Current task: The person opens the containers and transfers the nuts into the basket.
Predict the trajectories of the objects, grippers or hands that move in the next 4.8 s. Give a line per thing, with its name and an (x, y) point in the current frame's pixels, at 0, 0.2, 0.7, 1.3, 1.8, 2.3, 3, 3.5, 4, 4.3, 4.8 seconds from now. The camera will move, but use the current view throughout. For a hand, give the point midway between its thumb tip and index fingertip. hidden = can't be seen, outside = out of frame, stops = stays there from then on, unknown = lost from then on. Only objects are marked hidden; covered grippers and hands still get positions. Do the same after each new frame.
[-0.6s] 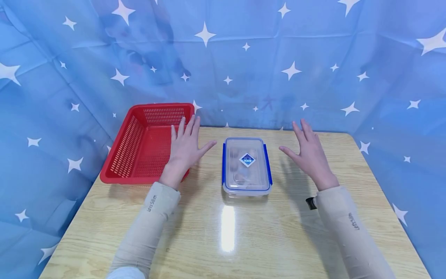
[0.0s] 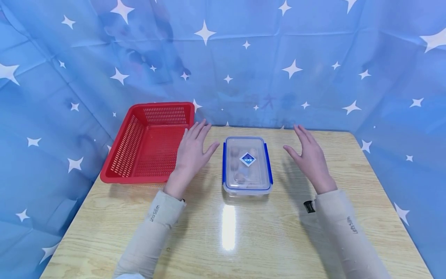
left hand: (219, 133) (225, 137) (238, 153) (239, 165) stops
right hand: (295, 136) (292, 139) (285, 145) (279, 151) (272, 154) (270, 154) (273, 154) stops

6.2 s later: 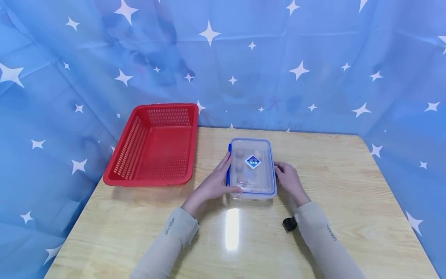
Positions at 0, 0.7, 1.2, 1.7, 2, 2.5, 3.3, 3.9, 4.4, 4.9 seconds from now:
right hand: (280, 165) (284, 161) (283, 164) (278, 166) (276, 168) (274, 172) (271, 177) unknown

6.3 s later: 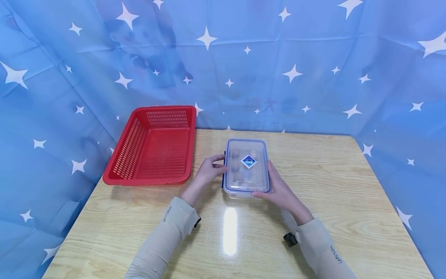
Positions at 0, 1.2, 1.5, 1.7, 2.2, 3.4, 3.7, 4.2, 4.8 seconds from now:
clear plastic lid with blue seal: (247, 166) (248, 166) (248, 165) (249, 163) (251, 160) (252, 147) (253, 143) stops
left hand: (232, 161) (233, 161) (233, 161) (233, 160) (235, 156) (232, 143) stops
right hand: (265, 176) (270, 169) (271, 168) (272, 166) (274, 162) (280, 153) (283, 152) (287, 150) (291, 151)

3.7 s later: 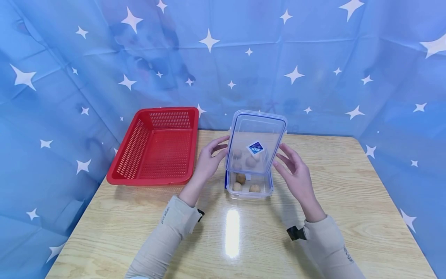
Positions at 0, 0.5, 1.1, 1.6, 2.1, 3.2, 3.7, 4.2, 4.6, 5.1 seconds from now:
clear plastic lid with blue seal: (255, 143) (256, 142) (258, 144) (257, 147) (259, 150) (268, 152) (275, 155) (284, 158) (288, 161) (294, 166)
left hand: (234, 142) (233, 141) (232, 143) (233, 143) (234, 145) (245, 153) (253, 160) (263, 165) (268, 168) (281, 174)
right hand: (285, 152) (289, 150) (292, 151) (293, 153) (296, 154) (304, 159) (311, 160) (319, 163) (323, 166) (329, 171)

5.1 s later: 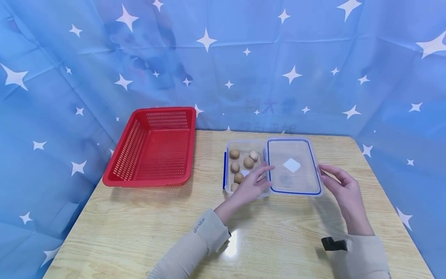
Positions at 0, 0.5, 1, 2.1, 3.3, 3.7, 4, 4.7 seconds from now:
clear plastic lid with blue seal: (293, 166) (300, 172) (306, 181) stops
left hand: (280, 174) (297, 184) (311, 198) (311, 186) (265, 168) (266, 180) (265, 189) (268, 190)
right hand: (327, 171) (335, 177) (337, 185) (331, 176) (270, 176) (268, 179) unknown

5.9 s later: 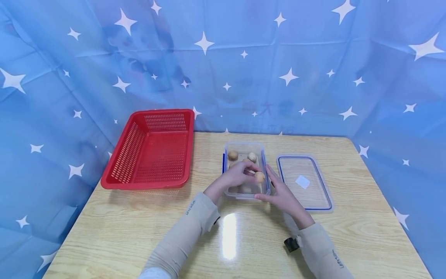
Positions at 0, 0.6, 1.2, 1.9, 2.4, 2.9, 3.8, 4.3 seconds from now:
round light brown nut: (259, 177) (250, 158) (232, 137) (197, 116) (180, 117) (175, 117) (181, 142) (181, 144)
left hand: (265, 176) (256, 157) (237, 136) (201, 116) (184, 116) (177, 116) (186, 142) (187, 144)

